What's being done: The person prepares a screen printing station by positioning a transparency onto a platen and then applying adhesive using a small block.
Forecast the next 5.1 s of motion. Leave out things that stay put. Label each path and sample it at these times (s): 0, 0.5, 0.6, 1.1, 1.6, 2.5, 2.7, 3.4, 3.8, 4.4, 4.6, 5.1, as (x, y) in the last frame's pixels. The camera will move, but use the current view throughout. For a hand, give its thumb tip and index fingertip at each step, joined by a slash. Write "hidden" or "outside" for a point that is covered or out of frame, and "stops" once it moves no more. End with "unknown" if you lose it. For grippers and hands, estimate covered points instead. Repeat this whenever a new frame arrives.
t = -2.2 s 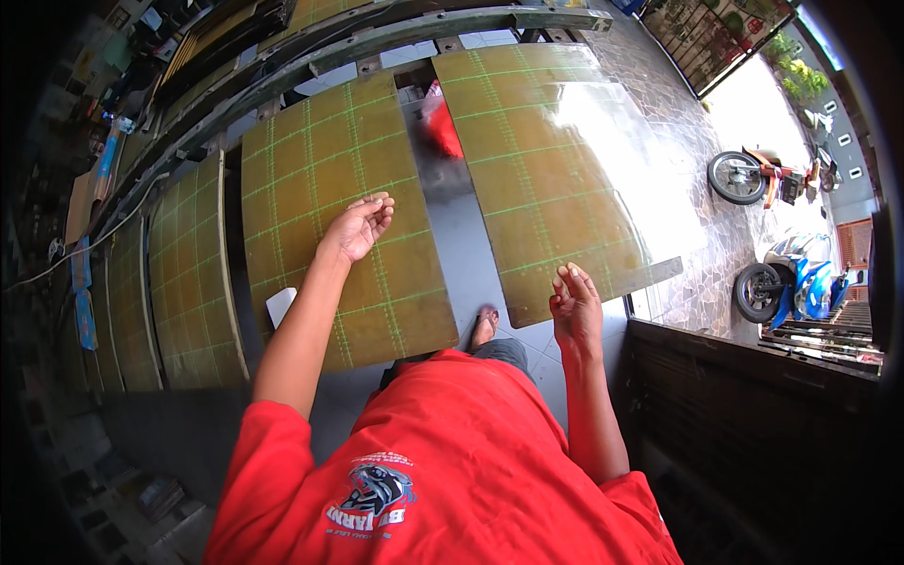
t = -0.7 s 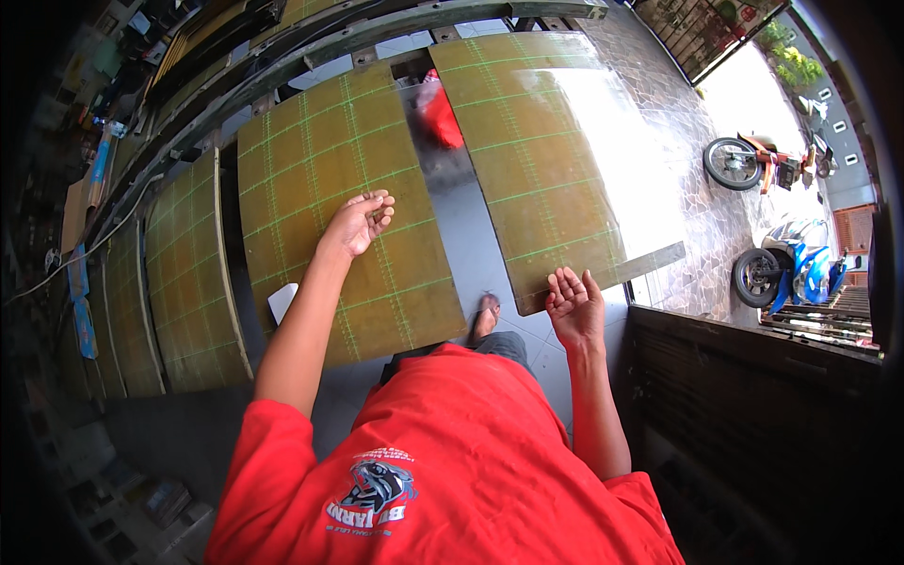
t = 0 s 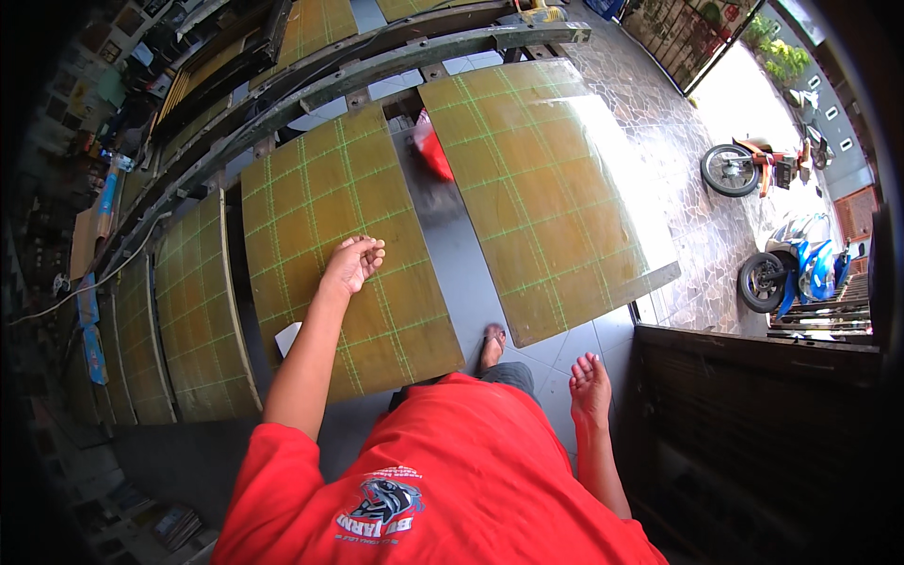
clear transparency sheet: (501, 215) (510, 230) (525, 225) (523, 213) (522, 212) (504, 216) (502, 215) (496, 231) (490, 234) (480, 229) (486, 229) (492, 225)
left hand: (371, 239)/(369, 239) (359, 237)/(362, 241) (358, 236)/(362, 240) (352, 246)/(352, 246) (349, 248)/(350, 249) (361, 250)/(359, 251) (365, 248)/(363, 250) (372, 241)/(371, 242) (374, 228)/(376, 239) (323, 259)/(326, 255) (311, 311)/(298, 294) (318, 364)/(285, 318)
right hand: (596, 357)/(587, 354) (665, 280)/(671, 278) (676, 250)/(682, 249) (648, 204)/(650, 209) (642, 206)/(645, 210) (655, 201)/(662, 198) (652, 252)/(649, 255) (514, 338)/(498, 335) (502, 315)/(494, 314) (495, 313)/(491, 313) (494, 313)/(490, 313) (498, 332)/(486, 331)

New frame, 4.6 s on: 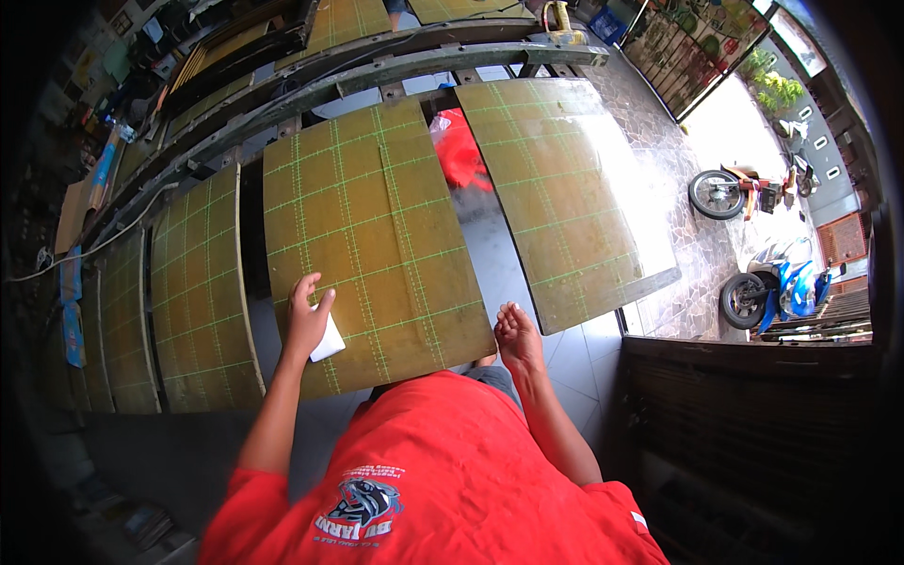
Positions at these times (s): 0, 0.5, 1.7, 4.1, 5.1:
small white block: (328, 339) (323, 329) (463, 185) (558, 413) (625, 397)
left hand: (332, 294)/(318, 276) (335, 350)/(305, 298) unknown
right hand: (515, 305)/(510, 305) (519, 323)/(506, 323) (475, 210)/(458, 188) (569, 407)/(563, 390) (635, 390)/(619, 381)

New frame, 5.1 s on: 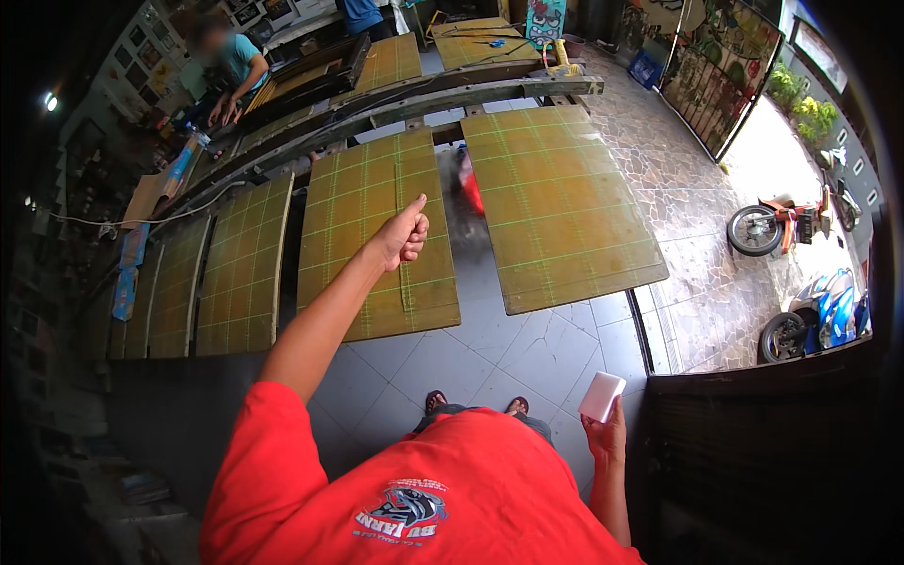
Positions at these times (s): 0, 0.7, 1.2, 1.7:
left hand: (421, 193)/(413, 229) (426, 186)/(437, 224) (501, 175)/(509, 215) (667, 448)/(715, 406)

